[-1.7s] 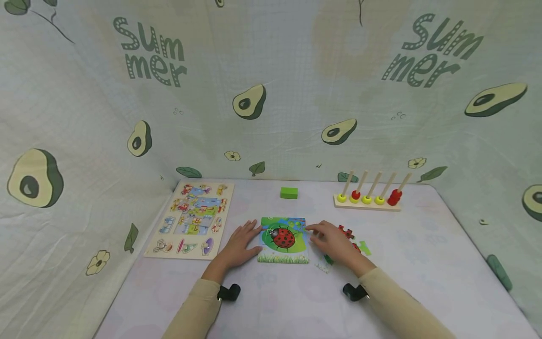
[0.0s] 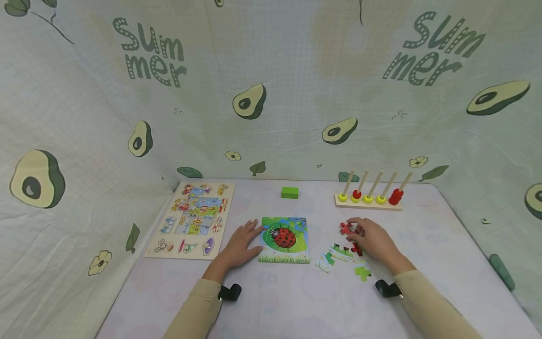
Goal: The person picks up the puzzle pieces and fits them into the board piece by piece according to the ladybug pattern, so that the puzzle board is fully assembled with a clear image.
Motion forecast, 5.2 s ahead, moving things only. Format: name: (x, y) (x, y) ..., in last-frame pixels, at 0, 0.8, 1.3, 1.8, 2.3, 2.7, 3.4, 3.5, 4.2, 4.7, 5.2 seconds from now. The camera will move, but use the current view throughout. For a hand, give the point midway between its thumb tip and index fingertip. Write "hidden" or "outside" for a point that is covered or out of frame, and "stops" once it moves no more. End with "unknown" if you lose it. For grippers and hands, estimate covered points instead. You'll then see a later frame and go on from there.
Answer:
red black-spotted puzzle piece: (348, 229) (347, 230) (328, 231) (306, 234) (289, 235) (285, 235) stops
right hand: (352, 233) (353, 230) (334, 231) (310, 235) (292, 237) (289, 238) stops

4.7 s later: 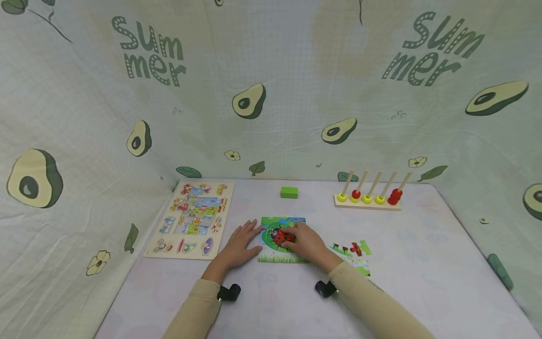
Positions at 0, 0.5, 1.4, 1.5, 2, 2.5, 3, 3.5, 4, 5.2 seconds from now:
red and green puzzle piece: (360, 249) (360, 249) (360, 249) (360, 249) (360, 249) (360, 248) (361, 246) (361, 247) (355, 243) (301, 238)
right hand: (282, 241) (284, 239) (323, 239) (333, 240) (357, 245) (362, 250) (363, 248) (369, 248) (364, 244) (306, 237)

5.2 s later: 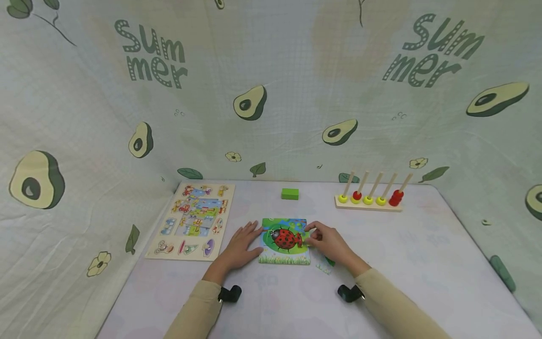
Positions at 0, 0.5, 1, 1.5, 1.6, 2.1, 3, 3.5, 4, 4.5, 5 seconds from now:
right hand: (307, 238) (300, 238) (299, 242) (299, 244) (299, 244) (300, 243) (340, 244) (345, 251) (344, 253) (334, 261) (327, 269)

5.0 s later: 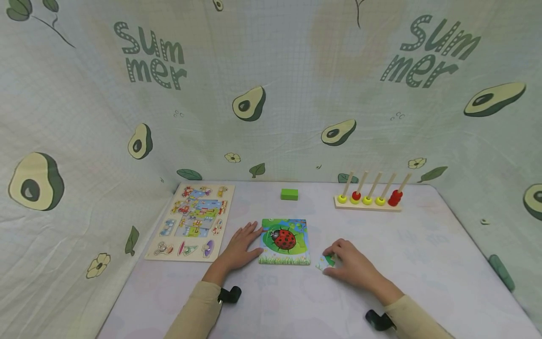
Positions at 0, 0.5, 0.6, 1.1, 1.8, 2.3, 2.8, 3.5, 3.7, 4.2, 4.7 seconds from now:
dark green and white corner puzzle piece: (326, 264) (324, 263) (324, 263) (323, 262) (317, 255) (295, 249) (276, 250) (270, 250) stops
right hand: (327, 268) (325, 268) (325, 267) (323, 267) (318, 254) (295, 247) (276, 248) (269, 250) stops

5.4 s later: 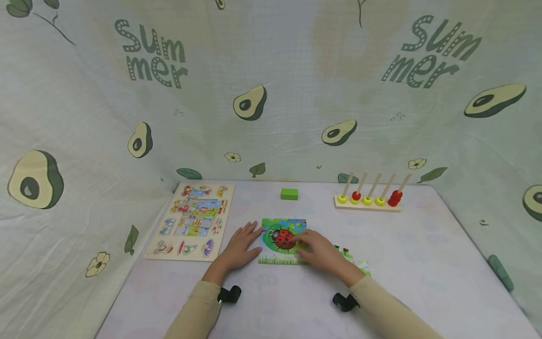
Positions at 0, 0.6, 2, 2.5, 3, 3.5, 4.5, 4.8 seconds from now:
puzzle piece with ladybug legs: (343, 251) (343, 251) (334, 251) (318, 249) (296, 251) (284, 252) stops
right hand: (295, 250) (332, 251) (339, 251) (322, 250) (298, 250) (285, 253) (283, 258) (283, 258)

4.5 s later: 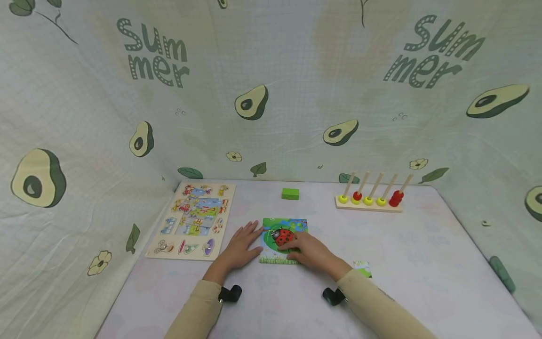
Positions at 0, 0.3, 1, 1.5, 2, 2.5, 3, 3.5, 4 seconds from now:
lime green and white corner puzzle piece: (362, 269) (362, 269) (362, 269) (362, 269) (365, 271) (367, 272) (355, 258) (341, 256) (320, 249)
right hand: (284, 258) (283, 258) (307, 253) (350, 260) (362, 274) (369, 268) (362, 255) (347, 256) (324, 251)

